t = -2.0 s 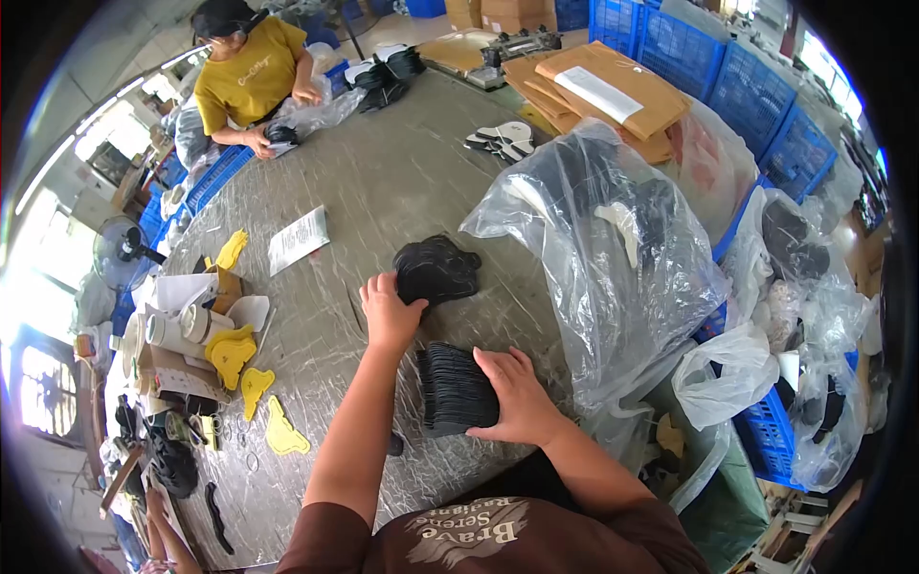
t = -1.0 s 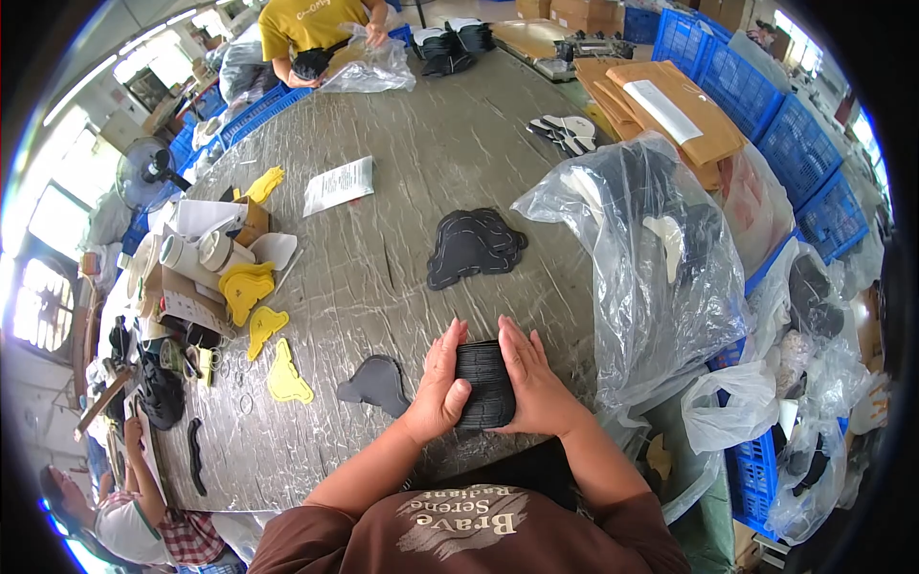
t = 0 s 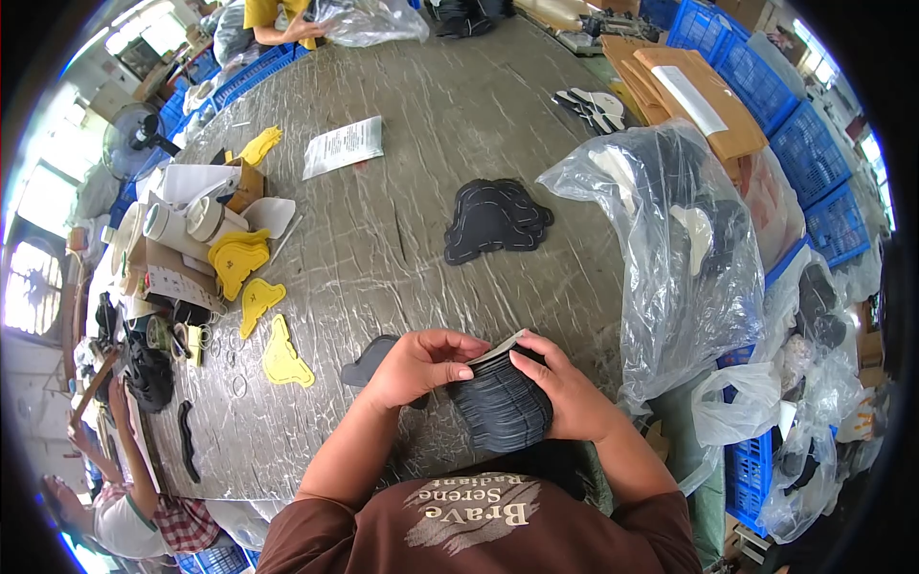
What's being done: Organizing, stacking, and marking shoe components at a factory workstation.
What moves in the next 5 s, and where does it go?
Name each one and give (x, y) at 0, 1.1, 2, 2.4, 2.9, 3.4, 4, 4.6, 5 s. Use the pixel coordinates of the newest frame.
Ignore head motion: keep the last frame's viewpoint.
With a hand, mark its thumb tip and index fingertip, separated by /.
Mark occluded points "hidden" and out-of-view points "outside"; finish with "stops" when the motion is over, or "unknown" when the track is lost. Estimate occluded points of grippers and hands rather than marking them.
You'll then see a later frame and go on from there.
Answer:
left hand: (468, 375)/(480, 345) (467, 374)/(482, 345) (467, 365)/(483, 343) (477, 383)/(490, 350) (472, 368)/(487, 345) (480, 386)/(495, 361) (483, 394)/(496, 365) (486, 397)/(500, 371) (483, 390)/(493, 367)

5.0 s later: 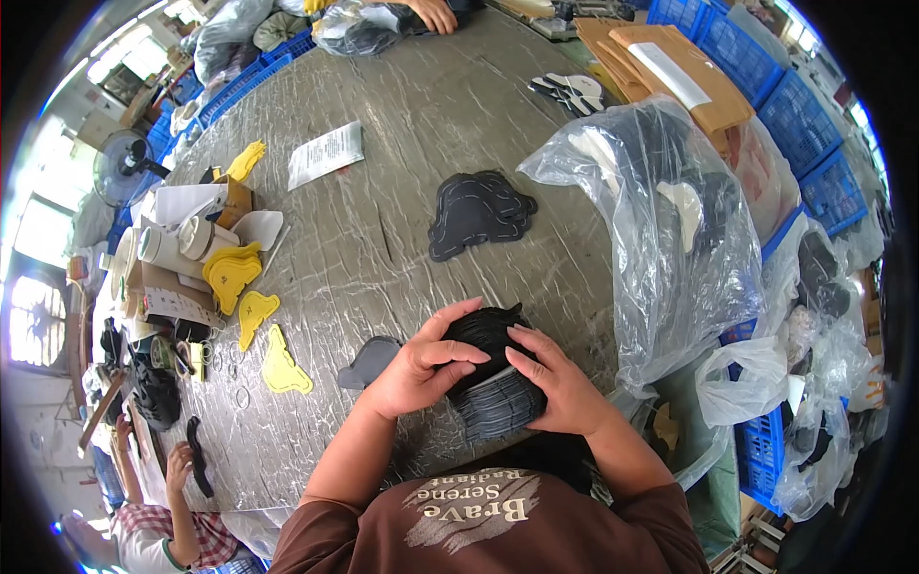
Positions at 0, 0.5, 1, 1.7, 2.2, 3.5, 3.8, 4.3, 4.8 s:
left hand: (477, 384)/(486, 360) (481, 398)/(491, 367) (479, 391)/(489, 366) (477, 388)/(489, 364) (476, 383)/(487, 364) (476, 376)/(489, 359) (483, 402)/(492, 366) stops

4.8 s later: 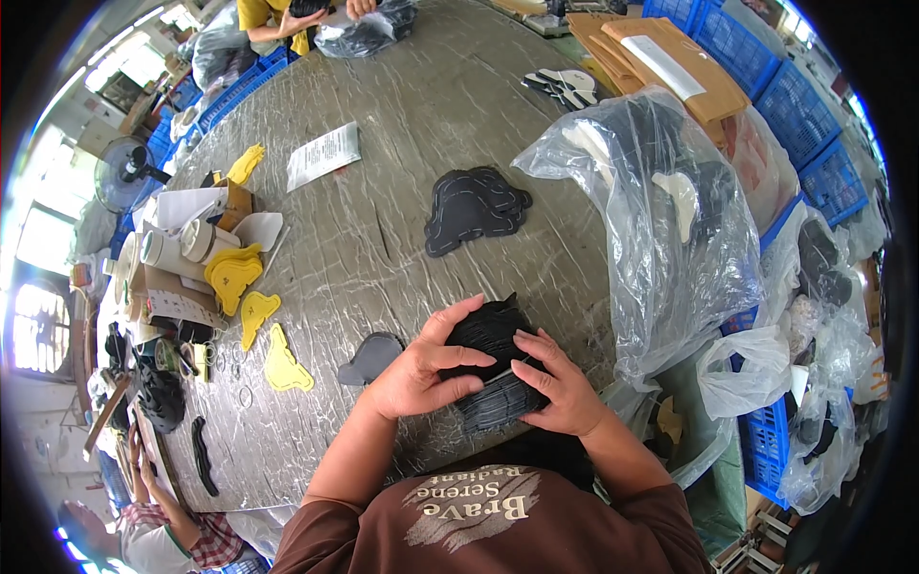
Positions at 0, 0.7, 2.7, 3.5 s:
left hand: (477, 390)/(491, 368) (477, 384)/(490, 368) (482, 406)/(492, 372) (481, 412)/(492, 377)

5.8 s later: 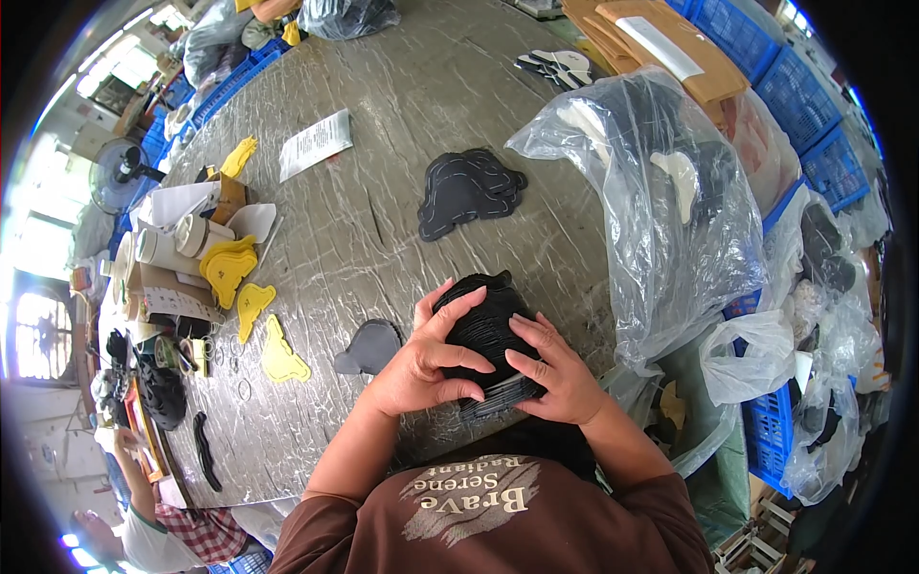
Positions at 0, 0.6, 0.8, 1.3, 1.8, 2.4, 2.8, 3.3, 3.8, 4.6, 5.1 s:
thick stack of black shoe pieces: (490, 343) (489, 345) (490, 344) (495, 333) (488, 340) (486, 359) (491, 302) (481, 327) (504, 295) (405, 356) (432, 343)
thin bunch of black shoe pieces: hidden hidden hidden (536, 381) (459, 201) hidden hidden hidden hidden hidden hidden
left hand: (479, 406)/(486, 372) (479, 404)/(484, 379) (478, 391)/(485, 375) (473, 381)/(486, 371) (476, 379)/(489, 367) (445, 317)/(446, 309) (464, 353)/(450, 345) (426, 317)/(414, 261) (316, 325)/(305, 318) (372, 326)/(379, 312) (326, 408)/(382, 346)

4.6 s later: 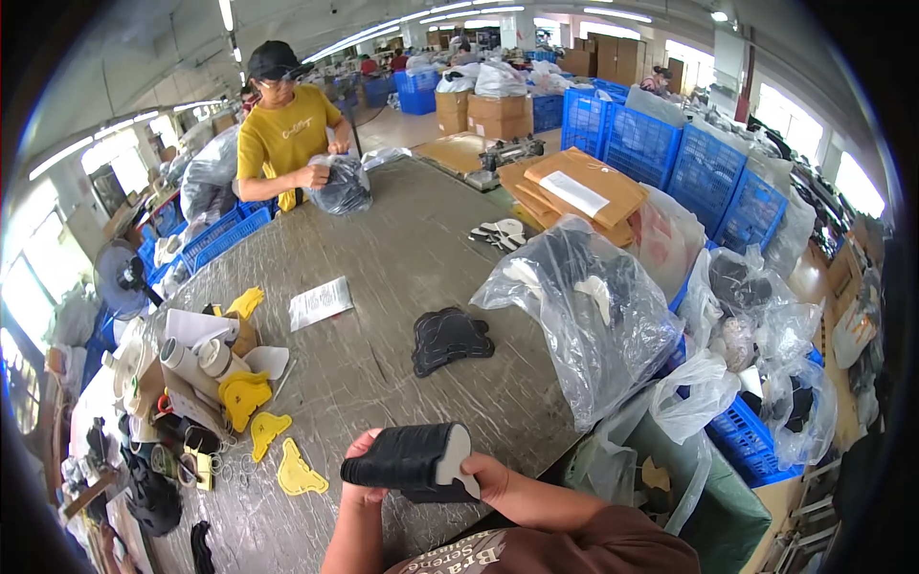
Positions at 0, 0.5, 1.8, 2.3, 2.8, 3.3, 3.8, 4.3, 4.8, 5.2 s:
thick stack of black shoe pieces: (412, 461) (432, 449) (461, 470) (486, 394) (491, 385) (457, 436) (506, 463) (501, 406) (485, 430) (483, 395)
white rubber band: hidden hidden (442, 430) (489, 432) (457, 416) (403, 412) (441, 441) (432, 422) (416, 412) (451, 384)
left hand: (383, 441)/(386, 432) (369, 476)/(404, 437) (415, 459)/(411, 410) (488, 458)/(479, 460) (420, 413)/(419, 414) (407, 395)/(410, 393) (434, 424)/(429, 443) (365, 397)/(365, 418) (387, 414)/(395, 421) (454, 414)/(435, 387)
right hand: (460, 469)/(411, 454) (455, 477)/(443, 408) (488, 496)/(450, 446) (506, 419)/(508, 363) (507, 416)/(499, 379) (495, 467)/(462, 421) (468, 481)/(458, 456) (540, 436)/(495, 401) (519, 464)/(496, 394) (479, 428)/(508, 370)

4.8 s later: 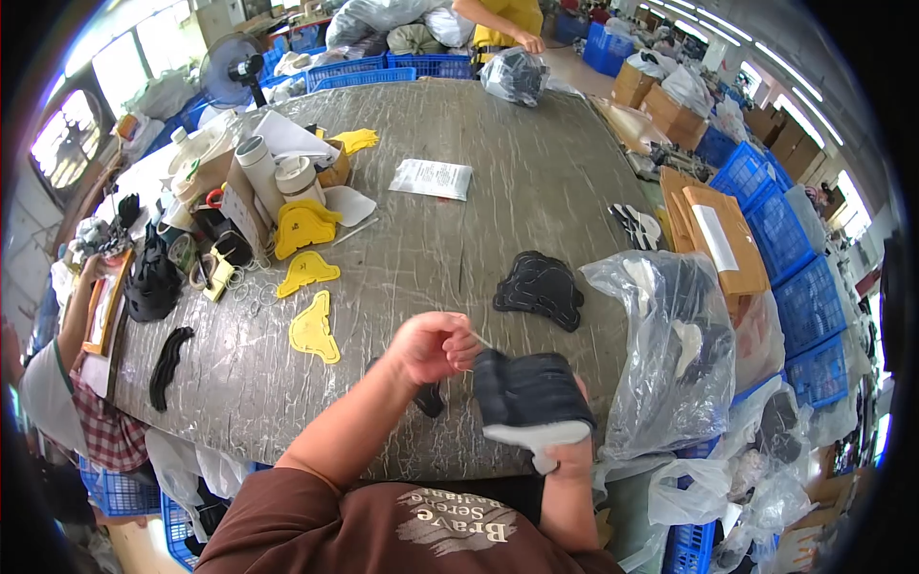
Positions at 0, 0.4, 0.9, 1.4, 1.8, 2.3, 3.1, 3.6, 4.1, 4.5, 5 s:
thick stack of black shoe pieces: (531, 402) (545, 365) (555, 366) (689, 507) (659, 450) (658, 349) hidden hidden hidden hidden hidden
small pile of black shoe pieces: (540, 287) (540, 287) (540, 287) (540, 287) (540, 287) (540, 287) (536, 290) (543, 311) (517, 354) (499, 367) (490, 398)
dark gray shoe piece: (428, 399) (428, 399) (428, 399) (428, 399) (428, 399) (428, 399) (428, 399) (428, 399) (419, 378) (472, 366) (474, 405)
white rubber band: (482, 344) (522, 334) (551, 346) (683, 509) (656, 444) hidden hidden hidden hidden hidden hidden
left hand: (454, 328)/(456, 340) (507, 365)/(505, 327) (493, 369)/(498, 352) (618, 444)/(624, 420) (620, 402)/(611, 402) (664, 433)/(668, 425) (534, 297)/(506, 252) (540, 326)/(545, 281) (404, 381)/(404, 341) (482, 410)/(481, 382) (486, 427)/(485, 352)
right hand: (542, 456)/(560, 373) (520, 392)/(582, 357) (533, 387)/(592, 365) (685, 544)/(704, 493) (659, 491)/(682, 434) (646, 386)/(690, 373) (545, 324)/(577, 293) (543, 331)/(587, 281) (518, 368)/(537, 353) (473, 393)/(517, 359) (471, 412)/(503, 371)

